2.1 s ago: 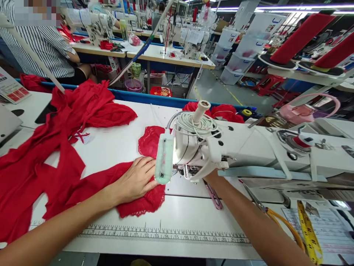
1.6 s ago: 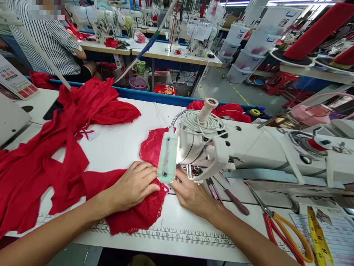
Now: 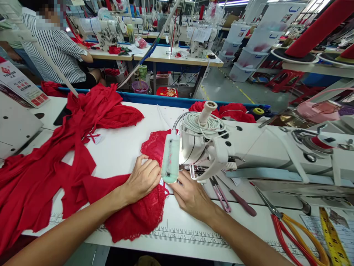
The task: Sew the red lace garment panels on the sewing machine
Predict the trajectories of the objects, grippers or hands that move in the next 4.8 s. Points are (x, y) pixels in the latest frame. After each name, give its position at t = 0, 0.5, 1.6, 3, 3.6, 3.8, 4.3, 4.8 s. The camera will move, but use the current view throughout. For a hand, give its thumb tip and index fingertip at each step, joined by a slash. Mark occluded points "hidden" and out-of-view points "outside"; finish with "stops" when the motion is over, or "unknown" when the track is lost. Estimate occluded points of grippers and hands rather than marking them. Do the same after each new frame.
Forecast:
red lace garment: (143, 204) (144, 205) (143, 204) (136, 192) (139, 204) (135, 189) stops
left hand: (160, 172)/(160, 175) (154, 176)/(161, 178) (145, 177)/(159, 175) unknown
right hand: (177, 185)/(164, 180) (176, 183)/(163, 177) (176, 182)/(166, 178) (163, 189)/(165, 181) stops

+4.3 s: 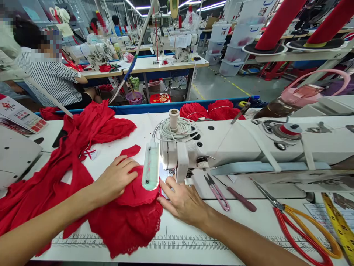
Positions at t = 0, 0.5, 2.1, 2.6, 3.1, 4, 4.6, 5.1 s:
red lace garment: (131, 201) (130, 200) (129, 201) (129, 204) (129, 207) (136, 220) (143, 216) (143, 206)
left hand: (131, 173)/(137, 178) (151, 162)/(148, 170) (155, 171)/(147, 174) (154, 174)/(155, 179) (156, 170)/(156, 175) (155, 196)/(163, 190) (164, 190)/(169, 188) (166, 182)/(163, 185)
right hand: (159, 195)/(161, 187) (159, 196)/(161, 187) (159, 195)/(160, 186) (158, 202)/(162, 194) (159, 203)/(162, 195) (174, 181)/(167, 179) (186, 185)/(179, 184) (190, 186)/(189, 195)

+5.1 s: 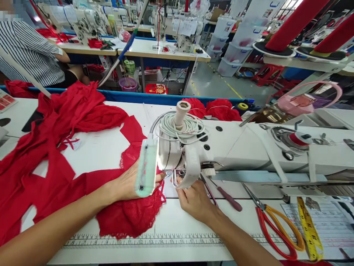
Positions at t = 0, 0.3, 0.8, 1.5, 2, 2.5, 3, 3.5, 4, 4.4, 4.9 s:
red lace garment: (132, 205) (134, 214) (141, 220) (145, 214) (144, 215) (146, 215) (148, 214) (149, 213) (152, 216) (153, 217) (136, 206)
left hand: (159, 180)/(155, 182) (158, 187)/(162, 178) (145, 185)/(151, 187) (157, 189)/(160, 183) (152, 188)/(158, 180) (150, 189)/(158, 182) (149, 188)/(160, 179) (152, 188)/(159, 180) (158, 191)/(157, 180) (155, 190)/(154, 182) unknown
right hand: (182, 185)/(180, 194) (179, 183)/(178, 189) (160, 218)/(159, 205) (167, 197)/(163, 200) (164, 202)/(161, 189) (164, 196)/(162, 187) (165, 194)/(163, 187) (163, 190)/(162, 177) (163, 191)/(162, 178) stops

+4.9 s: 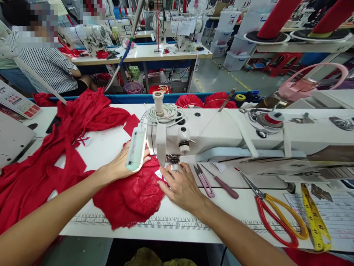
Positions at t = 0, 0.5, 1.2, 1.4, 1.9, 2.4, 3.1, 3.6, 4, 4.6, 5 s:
red lace garment: (136, 191) (133, 190) (143, 197) (144, 198) (144, 197) (143, 197) (145, 199) (145, 198) (143, 199) (142, 196) (142, 196)
right hand: (160, 179)/(160, 169) (160, 179)/(160, 171) (159, 179)/(162, 175) (160, 178)/(162, 175) (162, 177)/(163, 173) (163, 177)/(162, 172) (165, 177)/(163, 171) (218, 179)/(210, 173) (221, 183)/(210, 168) (185, 169)/(174, 164) (183, 169)/(176, 166)

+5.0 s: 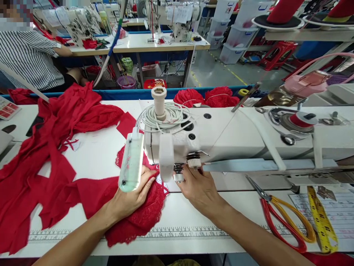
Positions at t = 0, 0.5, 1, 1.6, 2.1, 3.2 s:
right hand: (185, 174)/(176, 170) (182, 174)/(175, 171) (193, 177)/(175, 168) (187, 178)/(179, 181) (180, 181)/(172, 175) (183, 177)/(179, 178)

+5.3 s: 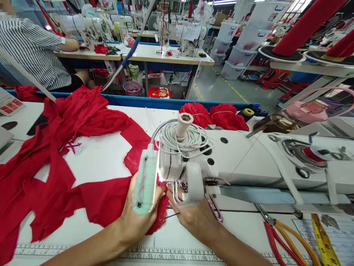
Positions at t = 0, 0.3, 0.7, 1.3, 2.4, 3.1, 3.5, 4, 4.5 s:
red lace garment: (119, 194) (117, 185) (117, 193) (118, 190) (120, 189) (119, 185) stops
left hand: (157, 196)/(165, 195) (152, 192)/(160, 193) (155, 200)/(161, 202) (153, 191)/(158, 191) (152, 201)/(164, 196) (155, 195)/(158, 188) (152, 197)/(160, 197) (150, 187)/(155, 185) (152, 196)/(162, 193)
right hand: (175, 197)/(167, 193) (174, 202)/(164, 196) (175, 203)/(165, 199) (174, 204)/(166, 199) (174, 202)/(167, 198) (182, 194)/(164, 183) (176, 196)/(165, 184) (177, 198)/(167, 193) (177, 199)/(169, 196)

